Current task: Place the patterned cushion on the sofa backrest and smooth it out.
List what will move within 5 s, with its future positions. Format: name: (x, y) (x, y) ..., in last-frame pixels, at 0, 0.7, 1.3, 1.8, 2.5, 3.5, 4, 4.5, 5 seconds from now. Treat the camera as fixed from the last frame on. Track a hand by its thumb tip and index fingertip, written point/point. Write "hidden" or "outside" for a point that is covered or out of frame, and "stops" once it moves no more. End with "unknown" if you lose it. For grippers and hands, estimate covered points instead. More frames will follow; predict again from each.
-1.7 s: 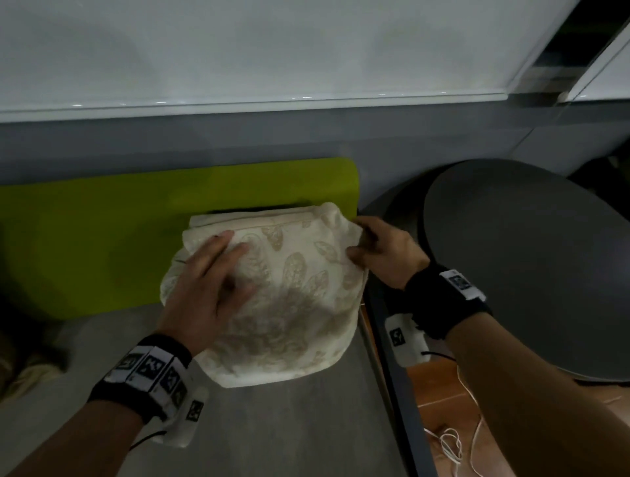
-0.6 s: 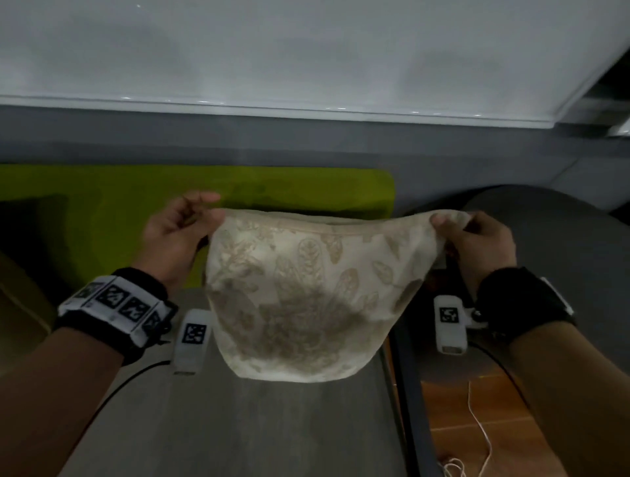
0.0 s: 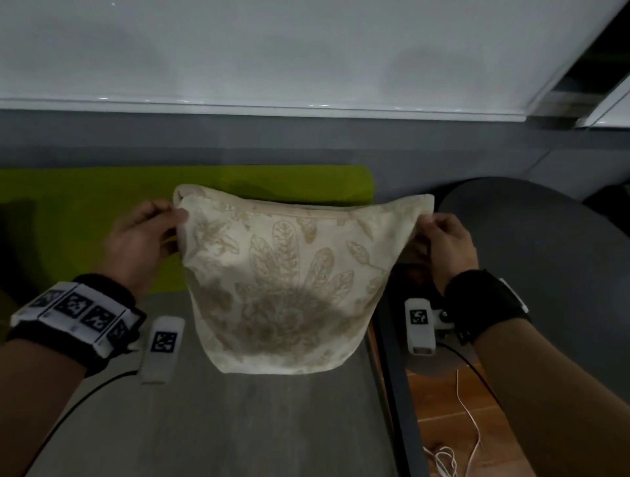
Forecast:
cream floral patterned cushion: (290, 283) (294, 288) (286, 285) (290, 285) (287, 281) (279, 258) (282, 266) (273, 284) (271, 283)
left hand: (186, 214)/(178, 220) (163, 190)/(172, 195) (125, 185)/(138, 192) (169, 236)/(187, 237) (164, 244)/(176, 240) (274, 263)/(270, 225) (240, 226)/(212, 197) (143, 212)/(145, 222) (167, 266)/(175, 252)
right hand: (419, 217)/(419, 223) (419, 215)/(412, 220) (427, 215)/(423, 228) (394, 253)/(394, 252) (389, 248)/(382, 237) (286, 254)/(299, 214) (341, 215)/(363, 192) (404, 240)/(398, 243) (376, 255)/(370, 255)

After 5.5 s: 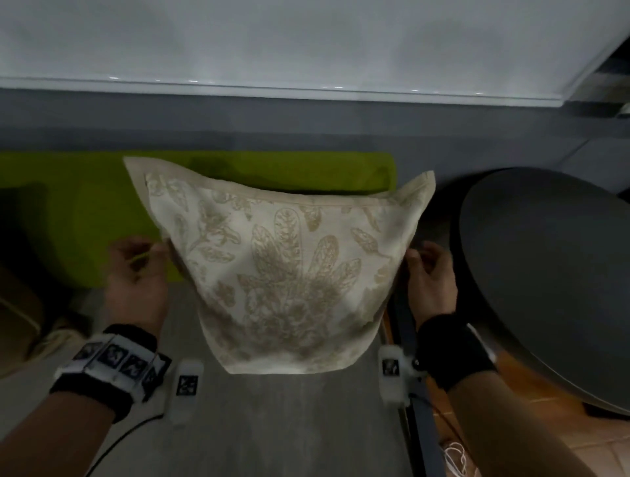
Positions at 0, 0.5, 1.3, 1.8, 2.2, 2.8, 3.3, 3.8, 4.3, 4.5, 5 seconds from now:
cream floral patterned cushion: (287, 275) (291, 255) (289, 273) (292, 272) (282, 275) (289, 271) (289, 269) (250, 239) (289, 285) (295, 278) (293, 278)
left hand: (159, 244)/(152, 241) (283, 255)/(272, 213) (145, 208)/(151, 216) (169, 185)/(177, 183) (135, 164)/(143, 170) (105, 227)/(121, 224) (270, 345)/(257, 326) (223, 231)/(206, 191) (228, 243)/(170, 207) (239, 292)/(212, 246) (180, 259)/(174, 256)
right hand: (411, 252)/(416, 244) (326, 233)/(338, 196) (420, 228)/(421, 242) (434, 224)/(439, 220) (432, 182)/(424, 192) (398, 187)/(405, 169) (312, 295)/(340, 204) (365, 317)/(389, 296) (340, 314)/(366, 261) (354, 300)/(382, 249) (411, 248)/(407, 230)

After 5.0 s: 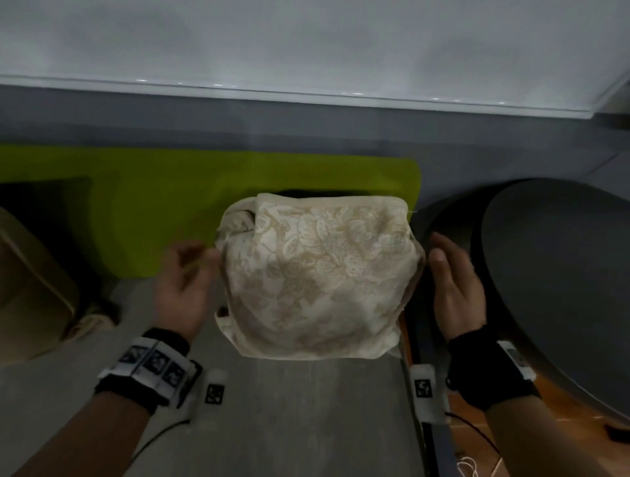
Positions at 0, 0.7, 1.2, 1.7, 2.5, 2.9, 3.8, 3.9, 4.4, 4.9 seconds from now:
cream floral patterned cushion: (318, 275) (318, 287) (326, 279) (313, 273) (314, 274) (317, 269) (318, 252) stops
left hand: (214, 251)/(208, 248) (242, 246)/(243, 228) (219, 223)/(216, 235) (181, 212)/(192, 204) (201, 234)/(215, 235) (191, 198)/(196, 207) (314, 258)/(311, 217) (314, 247)/(310, 205) (317, 255)/(308, 214) (312, 261)/(305, 216)
right hand: (435, 251)/(432, 234) (397, 264)/(391, 262) (463, 212)/(462, 219) (447, 218)/(443, 228) (425, 254)/(413, 255) (451, 220)/(441, 224) (338, 243)/(341, 207) (350, 215)/(360, 182) (441, 185)/(443, 194) (335, 237)/(330, 201)

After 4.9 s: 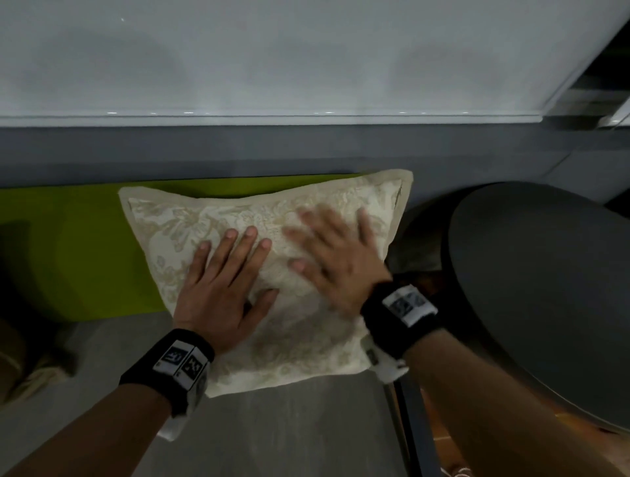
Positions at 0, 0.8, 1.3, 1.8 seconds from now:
cream floral patterned cushion: (276, 283) (276, 290) (276, 291) (281, 297)
left hand: (272, 291)/(262, 244) (101, 196)/(102, 205) (182, 328)/(173, 289) (217, 340)/(176, 287)
right hand: (292, 265)/(286, 227) (417, 189)/(414, 199) (335, 334)/(371, 281) (337, 347)/(371, 275)

